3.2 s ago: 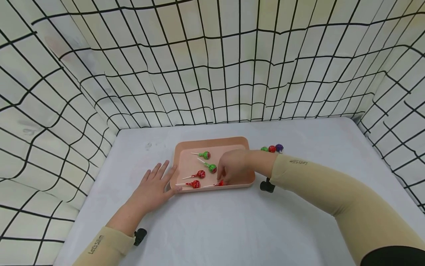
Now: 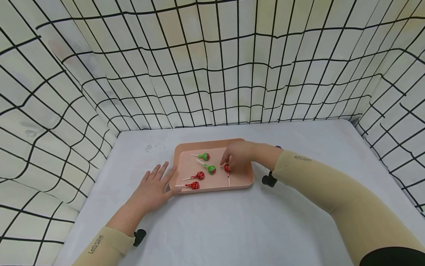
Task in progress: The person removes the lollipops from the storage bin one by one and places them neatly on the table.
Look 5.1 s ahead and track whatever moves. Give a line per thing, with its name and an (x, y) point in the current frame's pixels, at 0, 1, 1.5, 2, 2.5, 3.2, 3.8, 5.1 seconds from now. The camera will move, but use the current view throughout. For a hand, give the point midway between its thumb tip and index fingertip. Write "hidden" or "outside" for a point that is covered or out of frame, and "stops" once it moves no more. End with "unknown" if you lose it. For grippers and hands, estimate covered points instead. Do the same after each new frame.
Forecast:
red lollipop: (227, 170) (226, 165) (229, 158) (242, 148) (272, 147) (287, 148) stops
right hand: (216, 167) (217, 163) (218, 158) (232, 149) (263, 145) (277, 146) (275, 147) (264, 141)

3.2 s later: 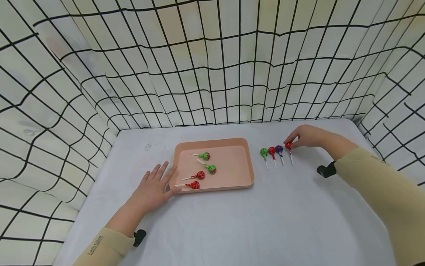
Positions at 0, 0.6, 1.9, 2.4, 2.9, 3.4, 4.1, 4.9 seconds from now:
green lollipop: (205, 156) (205, 156) (205, 156) (205, 156) (205, 156) (205, 156) (204, 155) (213, 152)
right hand: (278, 146) (276, 147) (265, 141) (240, 142) (217, 146) (203, 149) (197, 156) (206, 153)

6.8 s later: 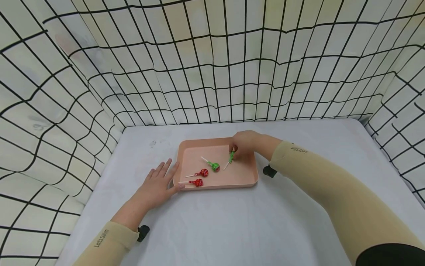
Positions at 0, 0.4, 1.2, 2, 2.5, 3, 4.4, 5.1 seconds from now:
green lollipop: (232, 155) (233, 156) (235, 149) (254, 139) (285, 139) (301, 141) (299, 147) (299, 147)
right hand: (224, 156) (224, 155) (226, 147) (243, 138) (274, 138) (290, 140) (289, 141) (280, 139)

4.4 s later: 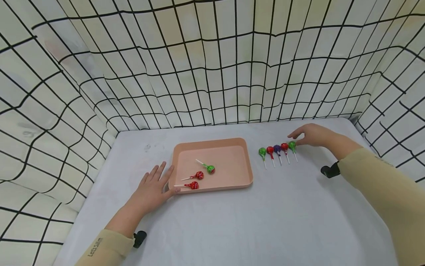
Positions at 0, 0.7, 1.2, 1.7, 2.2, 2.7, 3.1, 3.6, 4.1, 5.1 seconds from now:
right hand: (282, 142) (273, 140) (251, 141) (223, 149) (209, 157) (202, 169) (202, 171) (206, 167) stops

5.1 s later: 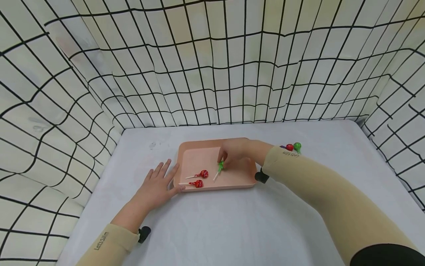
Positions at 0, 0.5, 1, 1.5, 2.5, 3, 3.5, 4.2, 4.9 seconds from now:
green lollipop: (220, 166) (223, 168) (223, 167) (222, 167) (223, 163) (228, 156) (240, 148) (275, 142) (303, 143)
right hand: (213, 166) (214, 165) (212, 162) (211, 165) (213, 162) (218, 155) (230, 146) (265, 140) (292, 140)

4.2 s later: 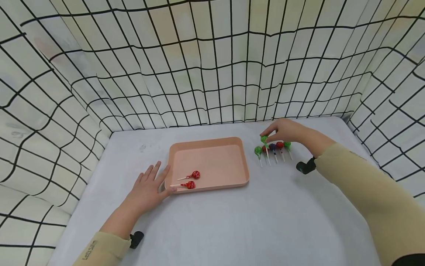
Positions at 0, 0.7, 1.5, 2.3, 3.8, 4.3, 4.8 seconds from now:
green lollipop: (264, 140) (292, 141) stops
right hand: (255, 140) (281, 139) (283, 142) (283, 138) (229, 144) (206, 155) (193, 164)

